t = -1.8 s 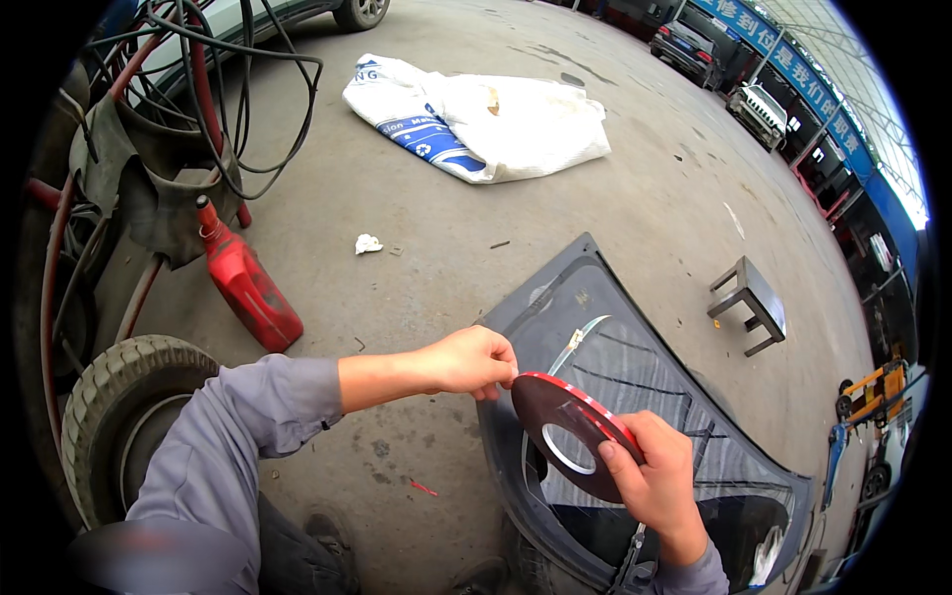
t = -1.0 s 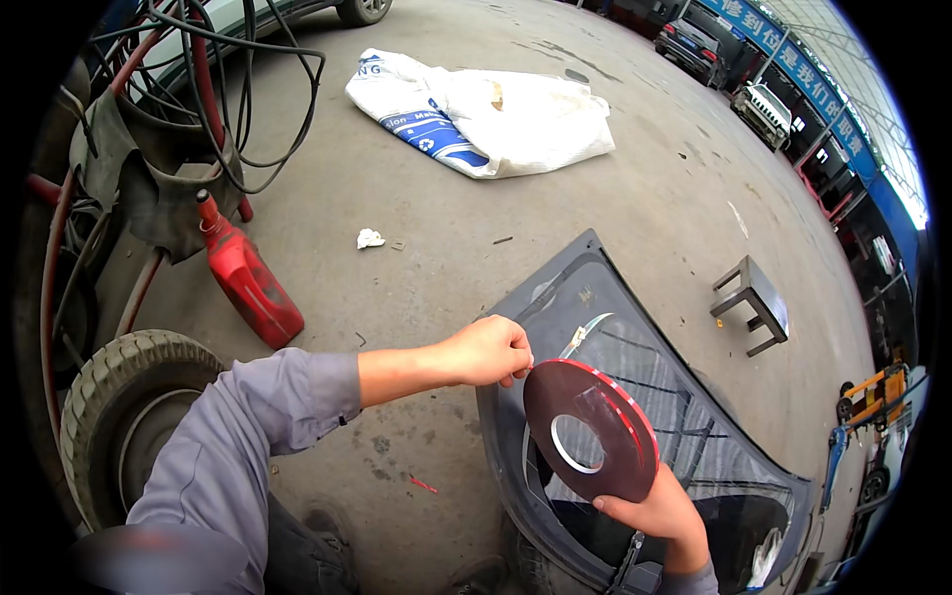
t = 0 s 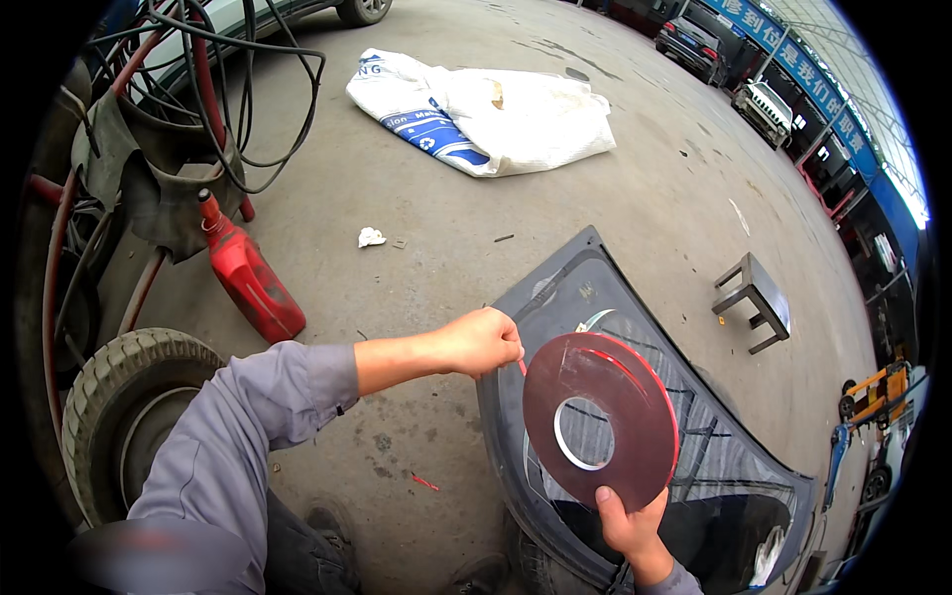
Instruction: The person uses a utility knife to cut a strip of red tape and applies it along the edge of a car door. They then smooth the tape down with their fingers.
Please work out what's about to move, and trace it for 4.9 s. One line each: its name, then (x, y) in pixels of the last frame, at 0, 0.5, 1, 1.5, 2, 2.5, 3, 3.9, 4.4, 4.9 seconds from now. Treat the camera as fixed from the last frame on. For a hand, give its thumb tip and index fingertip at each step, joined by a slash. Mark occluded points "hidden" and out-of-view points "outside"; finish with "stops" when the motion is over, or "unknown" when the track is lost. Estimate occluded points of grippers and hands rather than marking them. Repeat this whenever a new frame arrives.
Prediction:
roll of red tape: (597, 424) (591, 426) (588, 420) (568, 415) (559, 418) (559, 422) (558, 426) stops
strip of red tape: (522, 367) (514, 369) (512, 357) (491, 353) (486, 355) (485, 356) stops
left hand: (523, 353)/(511, 361) (511, 353)/(502, 354) (505, 335)/(497, 333) (483, 322)/(474, 320) (480, 325)/(470, 323) (480, 329)/(468, 324) (478, 332)/(475, 327) (478, 332)/(470, 327) (475, 332)/(471, 326) (479, 338)/(474, 314)
right hand: (603, 488)/(610, 469) (601, 494)/(603, 480) (601, 484)/(602, 475) (586, 476)/(585, 467) (579, 475)/(577, 468) (581, 479)/(578, 469) (584, 480)/(580, 473) stops

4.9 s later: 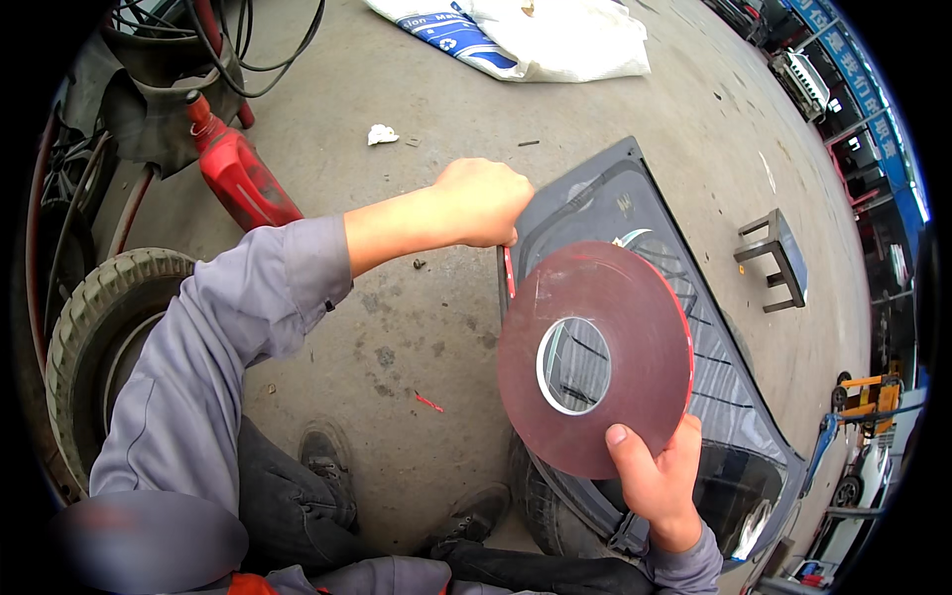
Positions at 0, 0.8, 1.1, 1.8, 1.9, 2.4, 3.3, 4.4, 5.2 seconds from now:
roll of red tape: (592, 361) (594, 362) (591, 364) (590, 367) (589, 368) (592, 372) (591, 381) (588, 400) (590, 413)
left hand: (502, 241)/(497, 214) (518, 239)/(504, 249) (511, 240)/(501, 249) (510, 259)/(499, 280) (509, 254)/(498, 275) (508, 275)/(494, 290) (510, 282)/(488, 295) (509, 301)/(488, 315) (508, 285)/(489, 314)
right hand: (615, 428)/(611, 421) (617, 434)/(614, 422) (614, 433)/(610, 426) (617, 437)/(612, 427) (615, 436)/(610, 426) (621, 444)/(616, 425) (617, 449)/(615, 446) (615, 464)/(612, 453) (625, 471)/(621, 462)

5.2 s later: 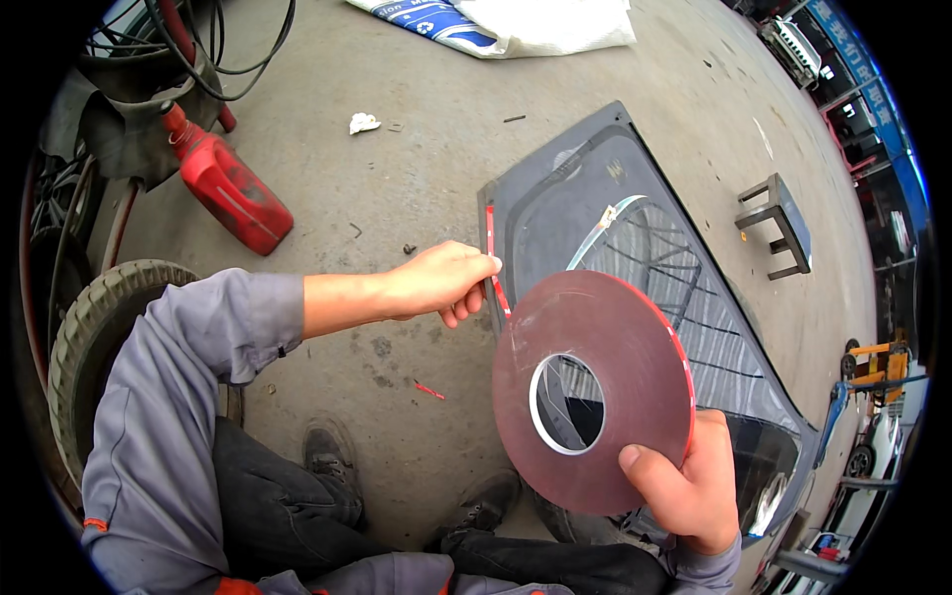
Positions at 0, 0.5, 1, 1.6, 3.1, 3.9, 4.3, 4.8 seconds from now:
roll of red tape: (589, 394) (595, 401) (591, 402) (584, 412) (584, 431) (585, 448) (587, 457) (585, 463)
strip of red tape: (492, 260) (495, 264) (495, 267) (495, 270) (494, 279) (496, 288) stops
left hand: (498, 264)/(481, 295) (507, 288)/(485, 308) (506, 294)/(486, 309) (508, 308)/(491, 314) (514, 320)/(485, 337) (516, 338)/(488, 354) (518, 345)/(490, 357) (516, 353)/(490, 363)
right hand: (630, 456)/(626, 447) (645, 453)/(634, 444) (642, 455)/(630, 446) (631, 463)/(621, 451) (629, 477)/(628, 476) (629, 488)/(623, 471) (632, 492)/(626, 478) (629, 495)/(626, 483)

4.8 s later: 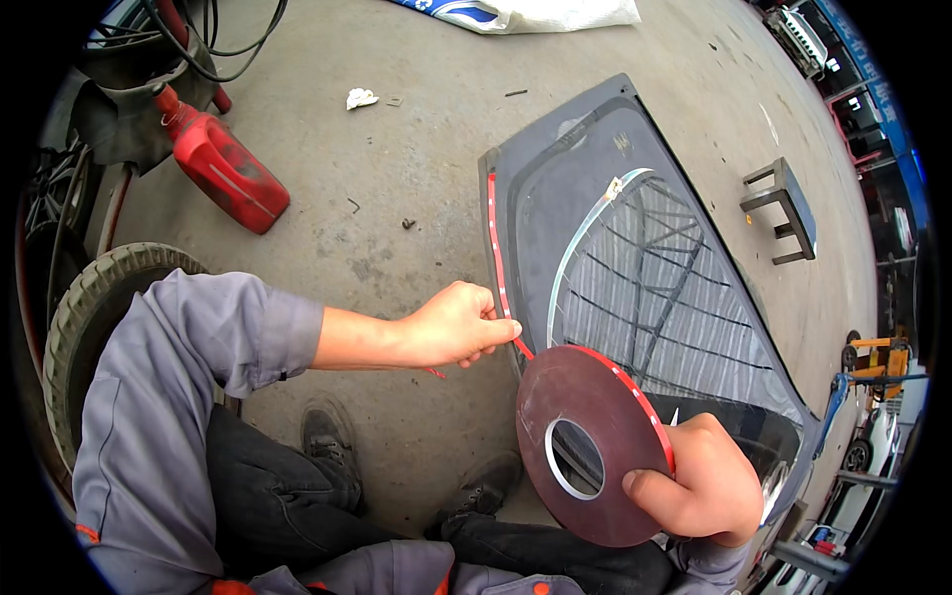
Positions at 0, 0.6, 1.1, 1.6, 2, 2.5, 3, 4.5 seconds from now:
strip of red tape: (498, 265) (497, 269) (499, 270) (499, 271) (498, 271) (499, 272) (500, 274) (486, 223)
left hand: (519, 329)/(491, 339) (520, 341)/(497, 351) (525, 346)/(505, 359) (525, 349)/(503, 365) (521, 351)/(508, 366) (516, 320)/(494, 338) (505, 269)/(481, 281) (507, 324)/(503, 317)

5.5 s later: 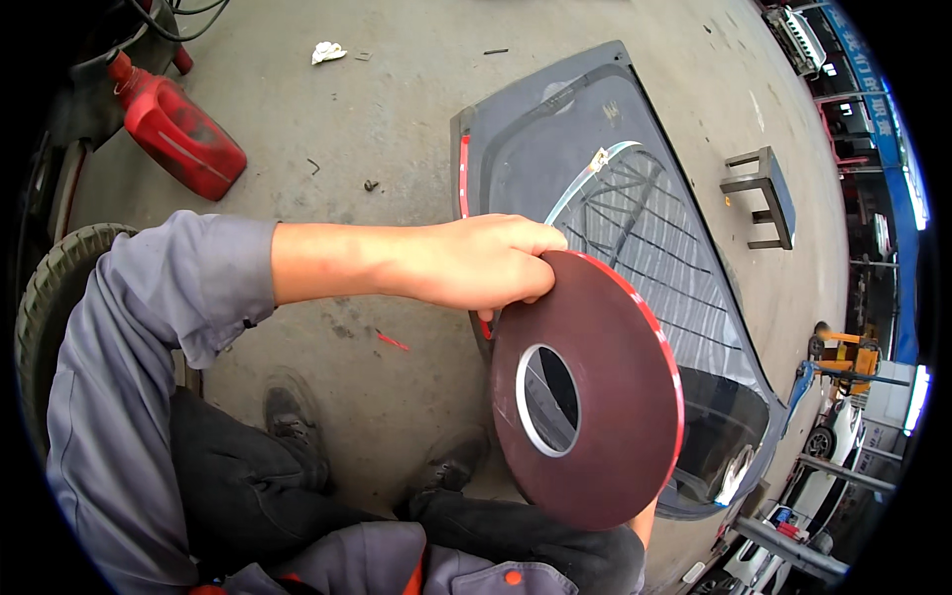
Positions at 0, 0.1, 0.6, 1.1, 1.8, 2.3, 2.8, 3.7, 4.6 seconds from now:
roll of red tape: (583, 391) (580, 389) (598, 354) (570, 360) (580, 365) (578, 359) (577, 359) (580, 358) (594, 353)
black utility knife: hidden hidden hidden hidden (549, 337) (529, 338) (518, 338) (496, 339) (496, 335)
left hand: (529, 286)/(544, 296) (523, 278)/(543, 292) (509, 254)/(530, 269) (520, 263)/(514, 282) (544, 260)/(516, 277) (541, 259)/(519, 277) (538, 258)/(518, 280) (539, 259)/(518, 278) (544, 258)/(526, 278)
right hand: (621, 447)/(637, 446) (622, 443)/(638, 442) (611, 369)/(621, 340) (567, 335)/(571, 319) (543, 348)/(551, 324) (532, 353)/(542, 322) (522, 358)/(535, 320) (511, 366)/(528, 316) (503, 376)/(525, 313)

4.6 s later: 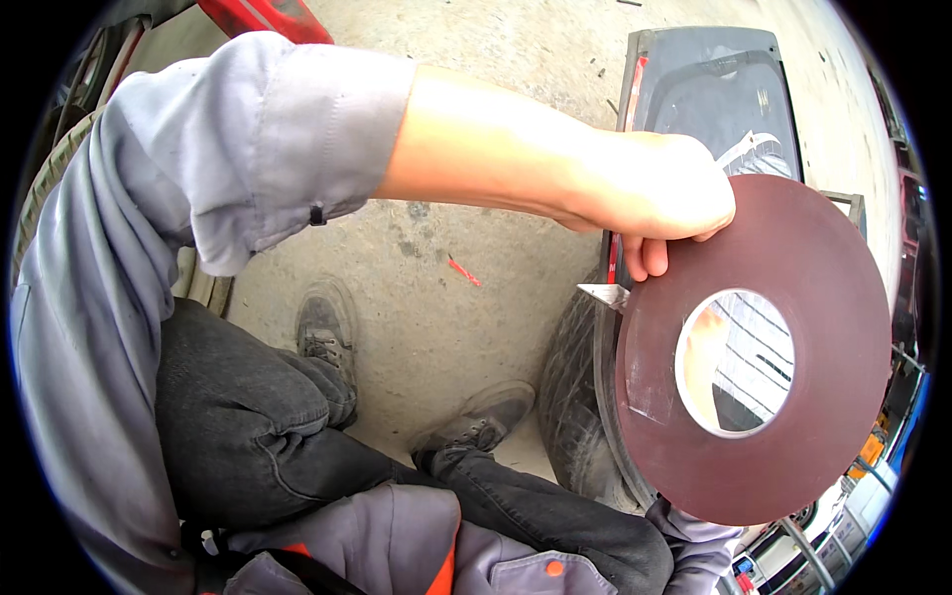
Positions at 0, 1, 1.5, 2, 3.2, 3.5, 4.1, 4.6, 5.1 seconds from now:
roll of red tape: (748, 353) (820, 294) (740, 340) (704, 394) (676, 460) stops
black utility knife: (610, 296) (750, 376) (787, 401) (706, 464) (717, 341) (723, 286) (720, 290) (733, 327) (733, 327)
left hand: (704, 224)/(676, 240) (760, 161)/(731, 184) (732, 274)/(712, 272) (671, 386)/(655, 376) (605, 72)/(584, 86) (618, 69)/(608, 85) (604, 165)/(583, 180) (592, 194)/(573, 202) (583, 180)/(576, 186)
right hand: (610, 347)/(644, 280) (802, 396)/(771, 323) (785, 382)/(777, 361) (719, 444)/(715, 432) (713, 337)/(721, 338) (712, 291)/(728, 299) (714, 286)/(735, 288) (566, 311)/(611, 289) (576, 291)/(623, 247)

